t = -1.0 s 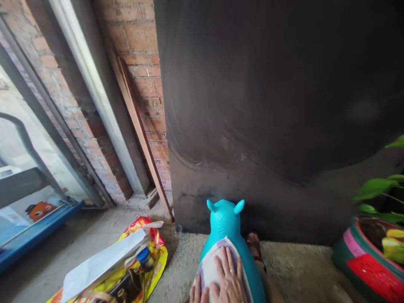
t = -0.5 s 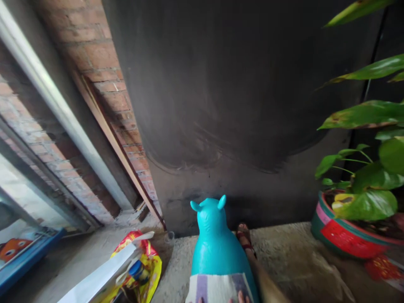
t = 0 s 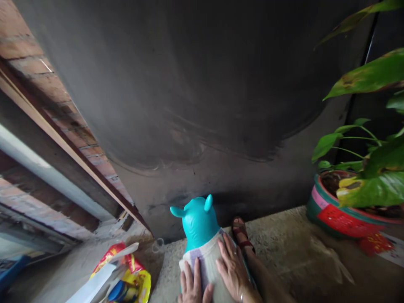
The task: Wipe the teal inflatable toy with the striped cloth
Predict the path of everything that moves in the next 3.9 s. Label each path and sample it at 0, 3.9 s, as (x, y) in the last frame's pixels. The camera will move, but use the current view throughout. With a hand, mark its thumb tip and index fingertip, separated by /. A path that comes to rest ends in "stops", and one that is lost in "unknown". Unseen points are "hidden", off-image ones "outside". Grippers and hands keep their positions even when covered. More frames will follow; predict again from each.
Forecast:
white and purple striped cloth: (208, 268) (209, 295)
left hand: (206, 284)/(195, 265) outside/(191, 297)
right hand: (219, 262)/(219, 242) (223, 300)/(219, 275)

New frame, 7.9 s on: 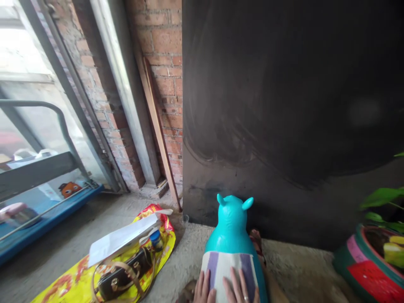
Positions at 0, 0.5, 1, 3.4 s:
white and purple striped cloth: (227, 273) (223, 265) (230, 274) outside
left hand: (224, 262)/(219, 254) (242, 205)/(238, 204) (245, 207)/(241, 202) outside

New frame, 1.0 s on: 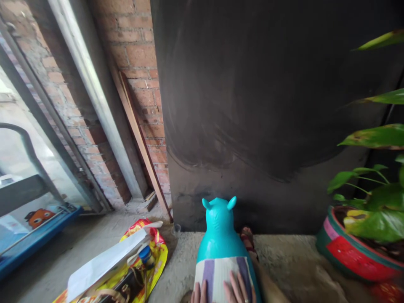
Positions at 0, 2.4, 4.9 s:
white and purple striped cloth: (222, 277) outside outside
left hand: (232, 207)/(228, 204) outside outside
right hand: (227, 265)/(227, 245) outside unknown

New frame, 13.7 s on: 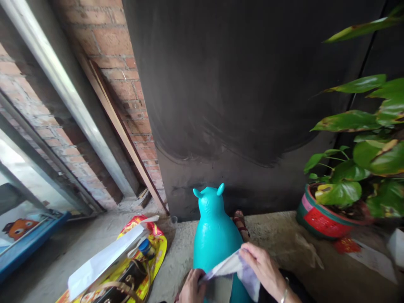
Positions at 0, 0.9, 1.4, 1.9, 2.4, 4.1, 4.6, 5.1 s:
white and purple striped cloth: (230, 271) (219, 251) (215, 244) (221, 253) (220, 249) (220, 259) (218, 261) (216, 262)

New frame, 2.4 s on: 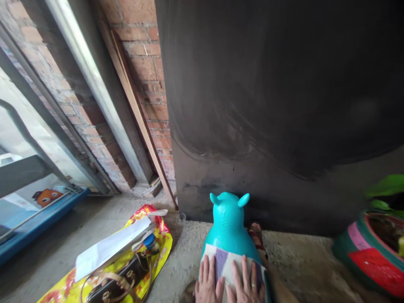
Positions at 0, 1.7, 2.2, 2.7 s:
white and purple striped cloth: (231, 269) (230, 281) (228, 285) (226, 288)
left hand: (219, 279)/(210, 260) (217, 295)/(209, 274) unknown

